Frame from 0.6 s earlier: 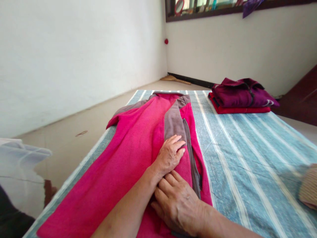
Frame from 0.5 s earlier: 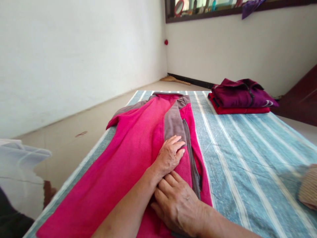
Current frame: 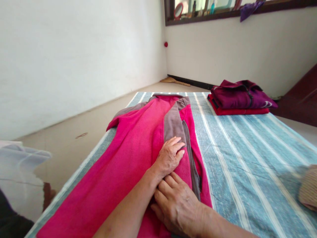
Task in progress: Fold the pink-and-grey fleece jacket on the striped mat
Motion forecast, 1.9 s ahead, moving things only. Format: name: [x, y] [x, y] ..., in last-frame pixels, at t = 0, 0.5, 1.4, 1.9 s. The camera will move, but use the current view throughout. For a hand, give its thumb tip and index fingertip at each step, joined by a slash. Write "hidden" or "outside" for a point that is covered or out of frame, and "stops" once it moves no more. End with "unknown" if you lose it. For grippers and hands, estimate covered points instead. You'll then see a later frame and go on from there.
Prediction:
pink-and-grey fleece jacket: [146, 157] [146, 158] [146, 166] [142, 168]
left hand: [182, 151]/[186, 145] [182, 151]/[186, 145] [143, 154]/[146, 146] [74, 198]/[80, 185]
right hand: [151, 206]/[151, 203] [152, 206]/[151, 204] [154, 208]/[149, 200] [152, 216]/[149, 203]

